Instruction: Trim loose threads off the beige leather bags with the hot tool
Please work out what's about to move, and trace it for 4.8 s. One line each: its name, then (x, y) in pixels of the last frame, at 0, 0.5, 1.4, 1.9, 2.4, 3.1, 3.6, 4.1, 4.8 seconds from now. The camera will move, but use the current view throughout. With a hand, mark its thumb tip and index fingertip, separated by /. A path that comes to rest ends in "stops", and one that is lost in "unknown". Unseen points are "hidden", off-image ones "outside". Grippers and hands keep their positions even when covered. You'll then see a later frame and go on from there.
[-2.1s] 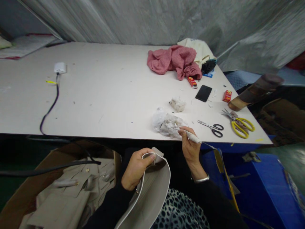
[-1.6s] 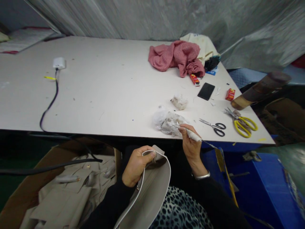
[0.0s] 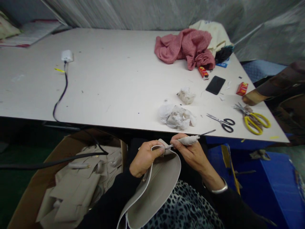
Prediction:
white hot thread-trimming tool: (188, 140) (195, 137) (165, 175) (162, 166) (178, 163) (187, 168) (182, 174) (185, 174) (186, 174)
beige leather bag: (155, 186) (153, 189) (127, 172) (135, 165) (136, 166) (140, 182) (136, 182) (137, 180) (139, 181)
left hand: (167, 149)/(166, 152) (166, 151)/(165, 153) (97, 165)/(94, 164) (108, 167)/(110, 169) (99, 168)/(101, 167) (116, 186)/(130, 166) (75, 208)/(101, 192) (90, 189)/(102, 183) (89, 191)/(106, 186)
right hand: (173, 140)/(172, 144) (180, 136)/(175, 140) (154, 174)/(154, 163) (161, 165)/(157, 163) (163, 160)/(173, 155) (169, 163)/(180, 160) (164, 167)/(176, 163) (166, 169)/(177, 164) (168, 170)/(179, 165)

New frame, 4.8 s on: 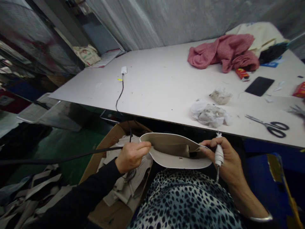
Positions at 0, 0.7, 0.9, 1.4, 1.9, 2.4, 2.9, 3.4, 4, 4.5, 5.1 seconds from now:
left hand: (142, 149)/(151, 151) (143, 150)/(148, 152) (143, 150)/(148, 151) (144, 151)/(150, 150) (146, 151)/(149, 152) (146, 150)/(149, 152) (147, 149)/(149, 146) (147, 151)/(150, 153) (147, 151)/(150, 145) (147, 151)/(149, 152) (148, 151)/(149, 154)

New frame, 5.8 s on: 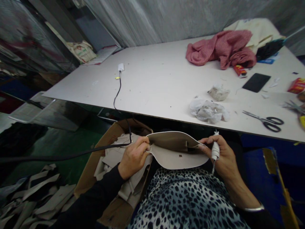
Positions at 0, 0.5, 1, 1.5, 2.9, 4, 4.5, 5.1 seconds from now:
white hot thread-trimming tool: (215, 151) (215, 151) (215, 151) (215, 151) (215, 151) (215, 151) (218, 152) (200, 140)
beige leather bag: (176, 150) (176, 150) (176, 150) (175, 150) (175, 150) (175, 149) (172, 154) (163, 159)
left hand: (146, 150)/(148, 151) (146, 149)/(149, 151) (146, 149)/(149, 151) (147, 148)/(150, 150) (146, 150)/(152, 143) (146, 151)/(153, 145) (139, 136)/(142, 128) (184, 141)/(193, 133)
right hand: (200, 145)/(208, 144) (200, 146)/(207, 144) (200, 146)/(208, 144) (199, 145)/(207, 144) (200, 146)/(208, 144) (200, 146)/(208, 144) (200, 146)/(209, 144) (188, 135)/(195, 133)

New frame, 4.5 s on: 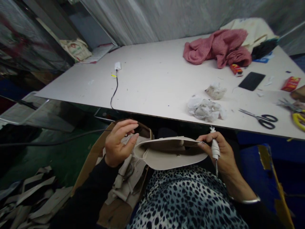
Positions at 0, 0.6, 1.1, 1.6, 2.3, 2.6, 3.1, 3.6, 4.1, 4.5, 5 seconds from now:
white hot thread-trimming tool: (215, 149) (197, 138) (213, 130) (231, 119) (229, 116) (224, 120) (222, 122) (232, 124) (232, 113) (224, 113) (219, 115)
beige leather bag: (171, 153) (162, 158) (173, 146) (182, 143) (180, 146) (181, 149) (182, 151) (181, 147) (166, 132) (176, 142) (175, 142)
left hand: (137, 136)/(140, 128) (182, 140)/(190, 132) (191, 123)/(187, 126) (193, 121)/(188, 124) (195, 126)/(194, 128) (197, 128)/(195, 129) (198, 130)/(196, 132) (196, 127)/(193, 129) (182, 107)/(177, 111) (190, 117)/(184, 119) (191, 119)/(186, 122)
right hand: (198, 144)/(207, 142) (186, 134)/(193, 132) (205, 122)/(203, 114) (217, 110)/(217, 110) (216, 112)/(212, 116) (210, 116)/(206, 122) (208, 120)/(205, 125) (216, 118)/(210, 121) (218, 107)/(215, 108) (212, 108)/(212, 108) (205, 112)/(200, 117)

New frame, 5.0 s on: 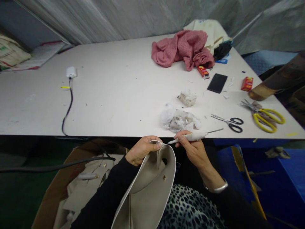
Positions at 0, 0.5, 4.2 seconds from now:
white hot thread-trimming tool: (193, 137) (190, 137) (245, 204)
left hand: (164, 147)/(161, 146) (167, 146)/(163, 146) outside/(47, 216)
right hand: (179, 135)/(175, 139) (175, 137)/(173, 140) (220, 179)/(213, 168)

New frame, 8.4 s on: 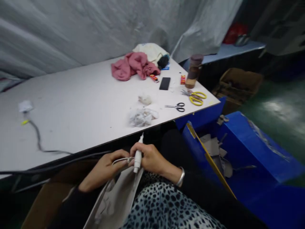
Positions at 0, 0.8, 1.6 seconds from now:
white hot thread-trimming tool: (138, 159) (134, 151) (156, 116)
beige leather bag: (117, 197) (109, 204) (121, 174)
right hand: (130, 162)/(131, 159) (125, 153)/(128, 151) (146, 114)/(148, 116)

